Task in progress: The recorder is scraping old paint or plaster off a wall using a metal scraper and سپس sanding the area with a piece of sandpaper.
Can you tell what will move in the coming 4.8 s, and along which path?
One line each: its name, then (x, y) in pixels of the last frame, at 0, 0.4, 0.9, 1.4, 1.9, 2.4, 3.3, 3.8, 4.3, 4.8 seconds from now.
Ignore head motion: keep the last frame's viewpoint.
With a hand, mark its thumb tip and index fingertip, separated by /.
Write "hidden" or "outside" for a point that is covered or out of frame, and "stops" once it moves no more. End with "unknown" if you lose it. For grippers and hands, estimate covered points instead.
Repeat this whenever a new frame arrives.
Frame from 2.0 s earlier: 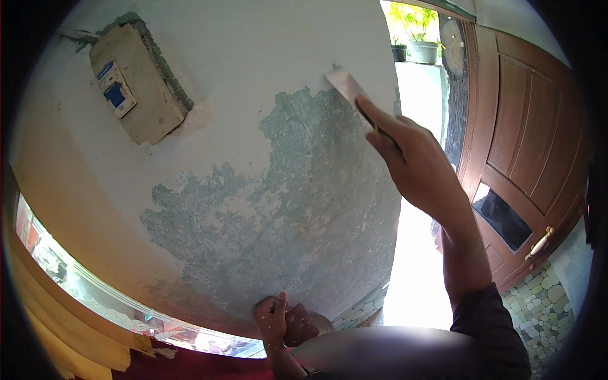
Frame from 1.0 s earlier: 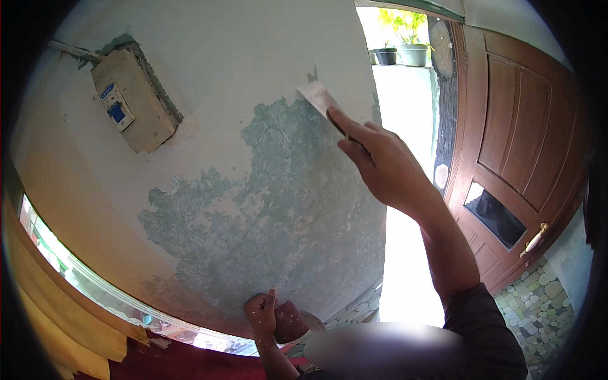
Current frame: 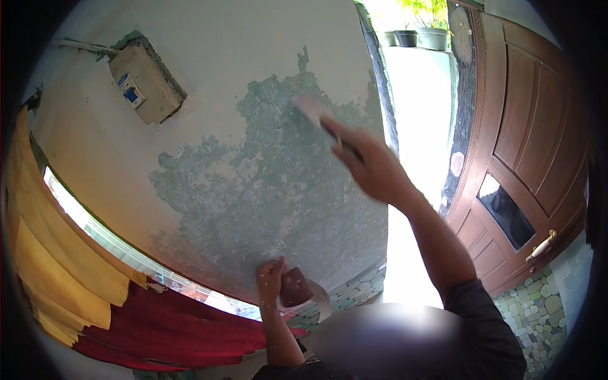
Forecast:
metal scraper with black and yellow handle: (322, 121) (348, 283) (376, 294) (399, 243) (405, 228) (397, 185) (364, 138) (365, 137) (354, 195) (308, 157)
reddish-brown sandpaper sheet: (295, 288) (339, 309) (344, 307) (293, 287) (269, 293) (280, 288) (287, 283) (299, 274) (285, 288) (258, 306)
left hand: (278, 259)/(282, 270) (335, 283)/(335, 290) (336, 277)/(340, 288) (262, 252)/(278, 267) (237, 258)/(251, 262) (243, 263)/(257, 267) (266, 259)/(264, 257) (279, 244)/(283, 252) (264, 255)/(275, 266) (243, 271)/(253, 282)
right hand: (339, 150)/(330, 117) (358, 295)/(353, 279) (385, 296)/(376, 291) (410, 256)/(401, 242) (415, 236)/(403, 222) (401, 203)/(397, 170) (368, 160)/(359, 130) (367, 150)/(363, 122) (346, 181)/(343, 153) (308, 167)/(303, 137)

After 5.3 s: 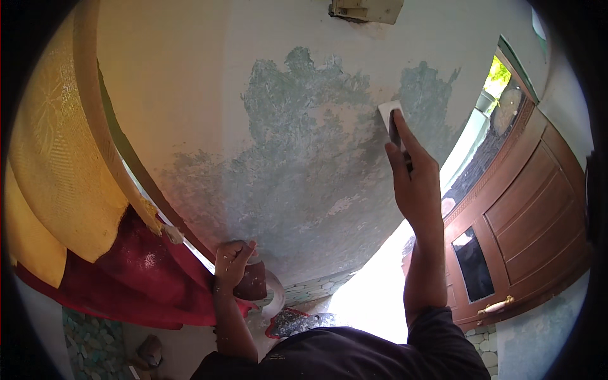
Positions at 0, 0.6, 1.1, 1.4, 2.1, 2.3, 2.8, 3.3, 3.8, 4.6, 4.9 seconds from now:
metal scraper with black and yellow handle: (396, 135) (361, 122) (337, 107) (332, 106) (335, 112) (341, 106) (338, 103) (333, 102) (330, 100) (333, 101) (338, 136)
left hand: (252, 244)/(252, 256) (251, 246)/(252, 258) (251, 247)/(251, 262) (252, 247)/(252, 261) (230, 237)/(236, 257) (236, 236)/(242, 254) stops
right hand: (391, 148)/(397, 117) (360, 139)/(364, 98) (343, 126)/(345, 85) (334, 127)/(334, 82) (337, 126)/(339, 82) (342, 123)/(342, 78) (340, 117)/(342, 73) (337, 121)/(334, 76) (335, 120)/(331, 76) (332, 117)/(330, 72) (322, 156)/(336, 98)

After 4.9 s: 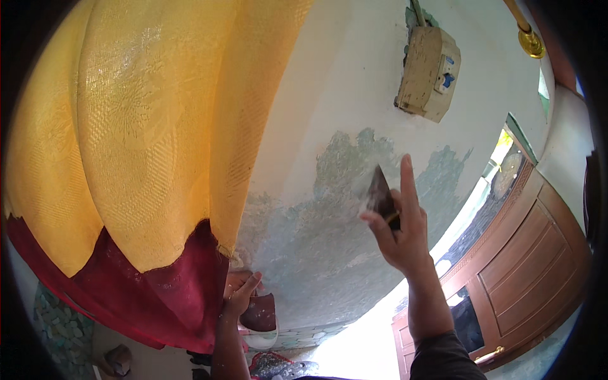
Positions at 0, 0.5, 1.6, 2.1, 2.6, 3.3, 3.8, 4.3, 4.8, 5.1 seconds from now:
metal scraper with black and yellow handle: (382, 199) (335, 347) (333, 345) (352, 332) (368, 323) (427, 290) (436, 276) (451, 267) (502, 201) (516, 213)
reddish-brown sandpaper sheet: (260, 313) (258, 313) (251, 312) (292, 343) (332, 346) (320, 335) (278, 307) (276, 305) (284, 307) (298, 302)
left hand: (258, 273)/(259, 289) (262, 276)/(260, 291) (250, 271)/(247, 289) (299, 319)/(292, 325) (339, 321)/(331, 326) (318, 303)/(311, 313) (272, 279)/(269, 277) (270, 277)/(268, 270) (284, 276)/(279, 277) (290, 268)/(292, 278)
right hand: (368, 214)/(384, 167) (331, 338)/(332, 342) (338, 348)/(329, 349) (359, 344)/(348, 329) (377, 334)/(366, 320) (434, 308)/(433, 296) (437, 295)/(439, 273) (454, 284)/(457, 268) (508, 231)/(515, 216) (535, 194)/(534, 184)

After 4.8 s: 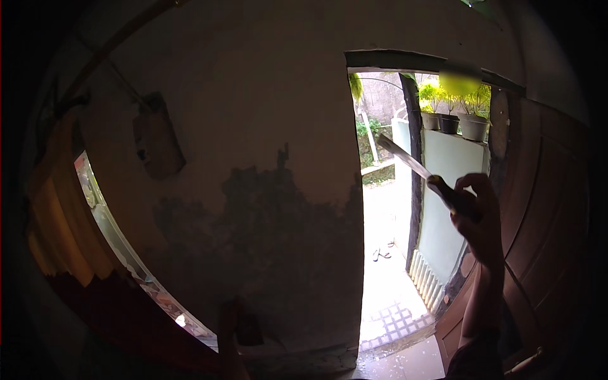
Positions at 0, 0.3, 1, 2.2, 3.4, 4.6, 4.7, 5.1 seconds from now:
metal scraper with black and yellow handle: (430, 179) (453, 188) (345, 159) (334, 171) (347, 175) (357, 282) (356, 322) (395, 370)
reddish-brown sandpaper sheet: (249, 328) (254, 323) (256, 326) (256, 326) (255, 326) (255, 327) (259, 325) (273, 344)
left hand: (244, 302)/(246, 303) (243, 294)/(249, 303) (245, 294)/(251, 308) (247, 295)/(253, 311) (246, 294)/(252, 311) (246, 294)/(251, 310) (250, 290)/(255, 306) (270, 314)/(272, 324)
right hand: (461, 219)/(466, 191) (477, 138)/(470, 123) (343, 114)/(354, 119) (359, 130)/(362, 138) (368, 137)/(372, 147) (349, 283)/(353, 279) (345, 319)/(349, 319) (374, 358)/(381, 358)

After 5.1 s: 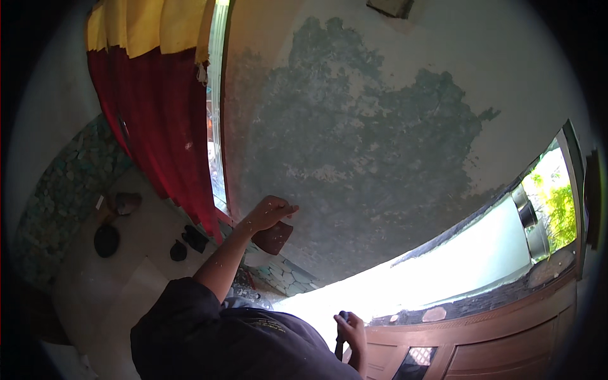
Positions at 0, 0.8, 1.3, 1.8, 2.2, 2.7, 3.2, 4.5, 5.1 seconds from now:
metal scraper with black and yellow handle: (340, 340) (338, 270) (259, 225) (295, 155) (309, 126) (309, 119) (312, 115) (310, 115) (306, 106)
reddish-brown sandpaper sheet: (273, 237) (257, 251) (256, 240) (251, 200) (255, 202) stops
left hand: (296, 207)/(288, 217) (265, 246)/(264, 242) (255, 237)/(255, 232) (255, 188)/(254, 184) (258, 190)/(255, 189) stops
right hand: (336, 316)/(339, 320) (342, 291)/(344, 266) (265, 251)/(263, 224) (290, 185)/(297, 154) (304, 153)/(309, 122) (304, 148)/(310, 117) (305, 147)/(310, 114) (305, 147)/(309, 112) (300, 140)/(306, 106)

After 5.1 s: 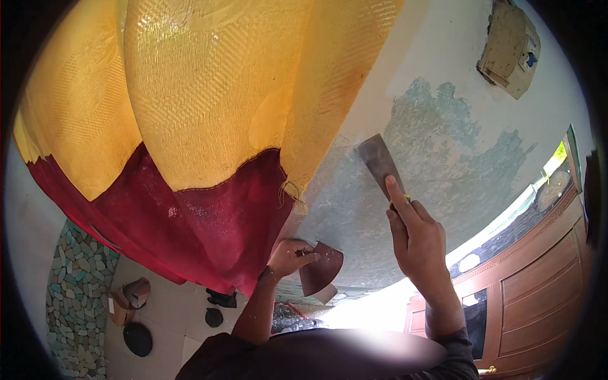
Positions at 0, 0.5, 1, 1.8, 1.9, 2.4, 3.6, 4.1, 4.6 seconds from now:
metal scraper with black and yellow handle: (388, 178) (402, 186) (402, 188) (420, 190) (417, 191) (414, 192) (425, 185) (418, 181) (418, 176)
right hand: (394, 217)/(393, 181) (404, 224)/(407, 190) (402, 222)/(404, 188) (415, 225)/(425, 192) (411, 228)/(422, 193) (410, 226)/(420, 191) (421, 215)/(434, 179) (414, 215)/(425, 179) (410, 211)/(424, 175)

